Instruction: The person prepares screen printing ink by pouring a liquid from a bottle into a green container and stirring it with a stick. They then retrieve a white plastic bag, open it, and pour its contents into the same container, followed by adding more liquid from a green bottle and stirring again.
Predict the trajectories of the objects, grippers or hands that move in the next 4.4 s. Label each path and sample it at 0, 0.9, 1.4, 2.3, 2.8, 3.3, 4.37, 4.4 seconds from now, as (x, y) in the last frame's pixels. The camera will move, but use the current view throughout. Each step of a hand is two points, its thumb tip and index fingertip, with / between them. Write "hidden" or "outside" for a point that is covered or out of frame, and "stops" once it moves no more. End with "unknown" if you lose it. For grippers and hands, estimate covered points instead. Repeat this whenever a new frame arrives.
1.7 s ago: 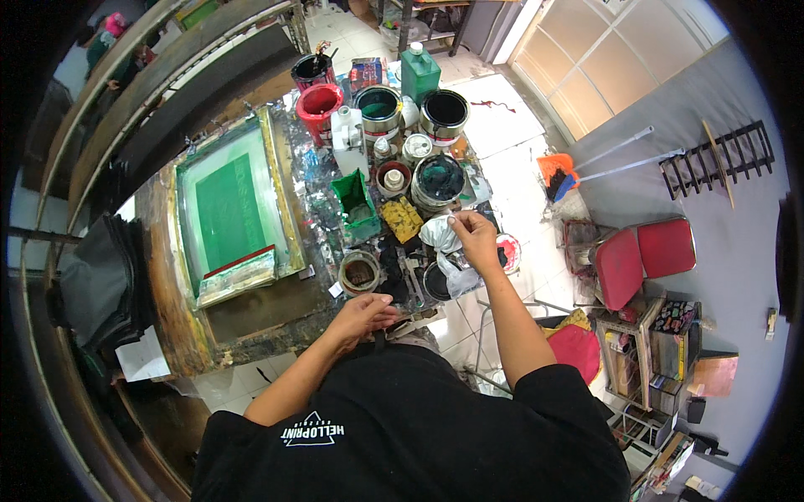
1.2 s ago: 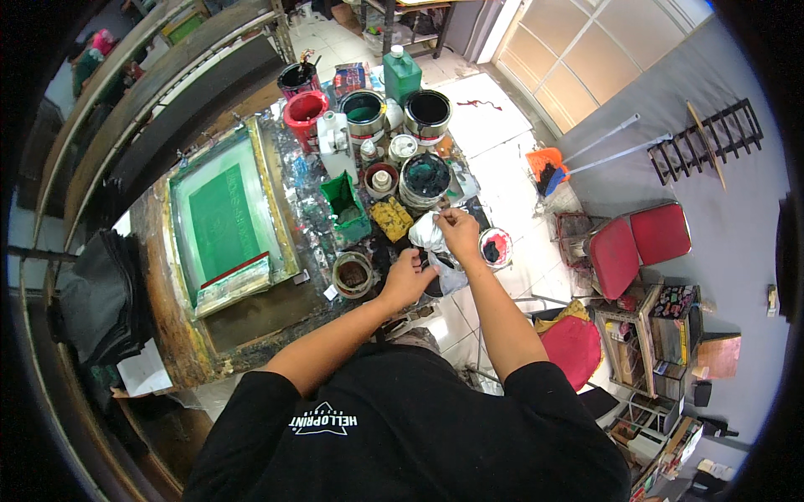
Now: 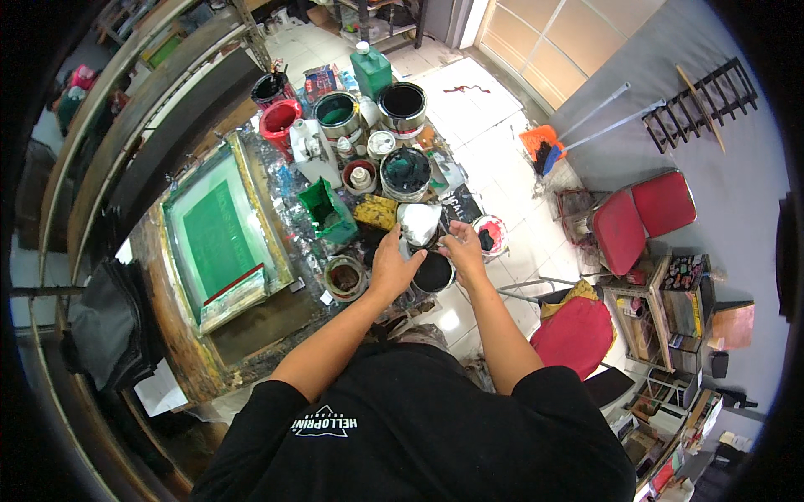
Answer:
green plastic bottle: (372, 72) (372, 72) (372, 72) (372, 72) (372, 72) (372, 72) (377, 77) (369, 118)
white bottle cap: (363, 46) (363, 46) (363, 46) (363, 46) (363, 46) (363, 46) outside (393, 32)
ink-stained gray card: (443, 172) (449, 171) (464, 205) (449, 224) stops
left hand: (422, 253)/(394, 226) (349, 316)/(344, 306) (339, 326)/(333, 315) (309, 343)/(305, 343) (262, 357)/(256, 365) (265, 360)/(265, 371) (222, 294)/(215, 283) (226, 292)/(218, 276)
right hand: (440, 235)/(449, 224) (444, 187)/(464, 168) (461, 222)/(484, 207) (488, 232)/(492, 231) (331, 193)/(340, 182) (381, 91)/(399, 65) (455, 50)/(487, 20) (434, 97)/(467, 62)

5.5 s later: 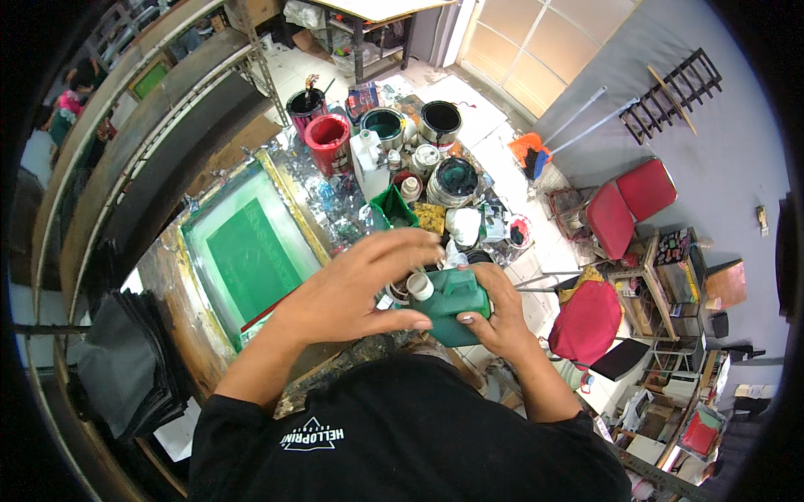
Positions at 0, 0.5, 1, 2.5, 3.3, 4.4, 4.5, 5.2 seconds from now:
green plastic bottle: (452, 306) (446, 295) (438, 262) (440, 240) (436, 237) (452, 247) (450, 255) (456, 273)
white bottle cap: (420, 286) (413, 269) hidden (333, 269) (339, 255) (423, 211) (423, 215) (428, 240)
left hand: (428, 309)/(425, 257) (415, 290)/(424, 264) (410, 236)/(392, 228) (330, 262)/(334, 275) (337, 249)/(344, 258) (422, 219)/(422, 207) (421, 233)/(424, 188) (422, 257)/(419, 240)
right hand: (452, 319)/(461, 267) (448, 307)/(456, 256) (440, 274)/(449, 228) (439, 235)/(446, 206) (437, 234)/(446, 202) (450, 244)/(463, 208) (449, 252)/(464, 215) (459, 280)/(471, 236)

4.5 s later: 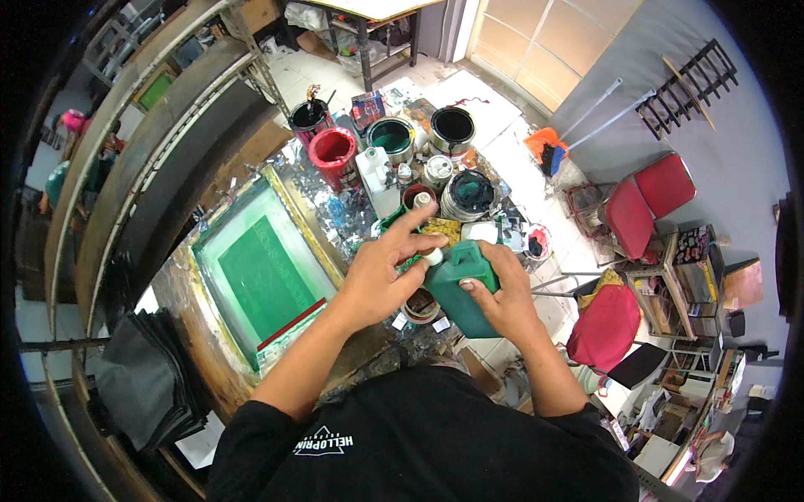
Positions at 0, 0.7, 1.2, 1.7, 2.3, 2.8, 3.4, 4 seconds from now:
green plastic bottle: (464, 289) (470, 309) (471, 315) (481, 86) (413, 98) stops
white bottle cap: (432, 256) (438, 286) (426, 304) (452, 10) (413, 71) (401, 75) stops
green ink mixing container: (392, 226) (392, 226) (392, 226) (392, 226) (392, 226) (392, 226) (394, 243) (404, 239)
left hand: (432, 269)/(434, 219) (433, 299)/(430, 279) (436, 332)/(413, 306) (299, 258)/(332, 207) (323, 362)/(323, 353) (394, 315)/(370, 292) (418, 278)/(378, 236) (413, 273)/(384, 234)
right hand: (463, 283)/(478, 243) (472, 317)/(485, 269) (477, 336)/(475, 276) (483, 56)/(503, 27) (420, 99)/(430, 80) (420, 106)/(424, 88) (409, 224)/(408, 220) (419, 228)/(417, 223)

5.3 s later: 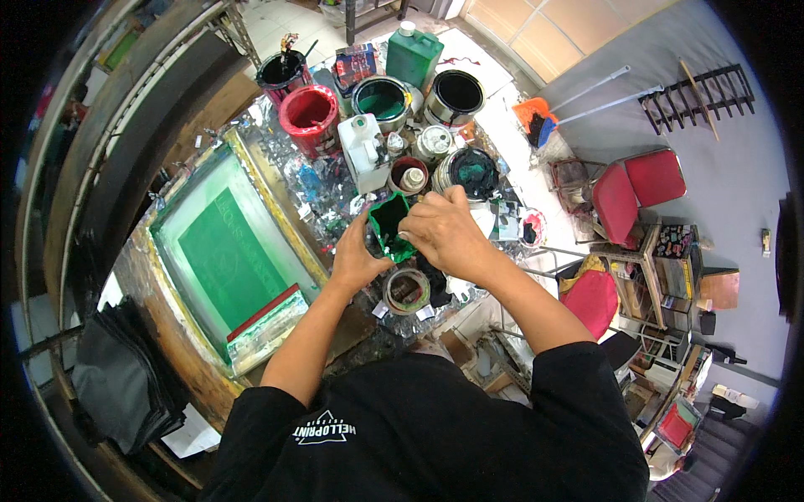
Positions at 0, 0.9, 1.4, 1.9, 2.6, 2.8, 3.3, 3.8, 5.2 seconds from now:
ink-stained stirring stick: (400, 236) (401, 237) (403, 233) (407, 208) (399, 239) (403, 211) (413, 213) (396, 236) (400, 213)
right hand: (406, 239)/(406, 233) (415, 230)/(415, 226) (413, 238)/(412, 235) (417, 212)/(417, 208) (415, 239)/(412, 235) (415, 216)/(413, 210) (426, 212)/(423, 204) (408, 233)/(405, 229) (410, 210)/(410, 205)

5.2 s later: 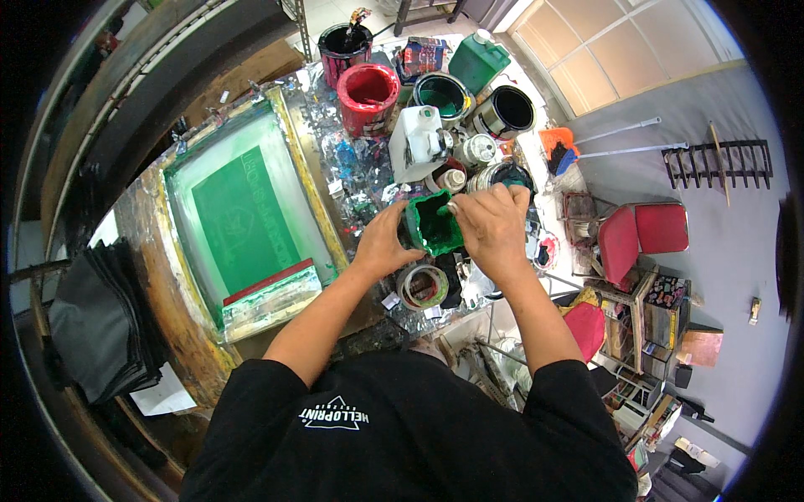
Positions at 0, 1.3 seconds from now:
ink-stained stirring stick: (446, 210) (433, 220)
right hand: (456, 209)/(458, 204) (440, 229)/(440, 221)

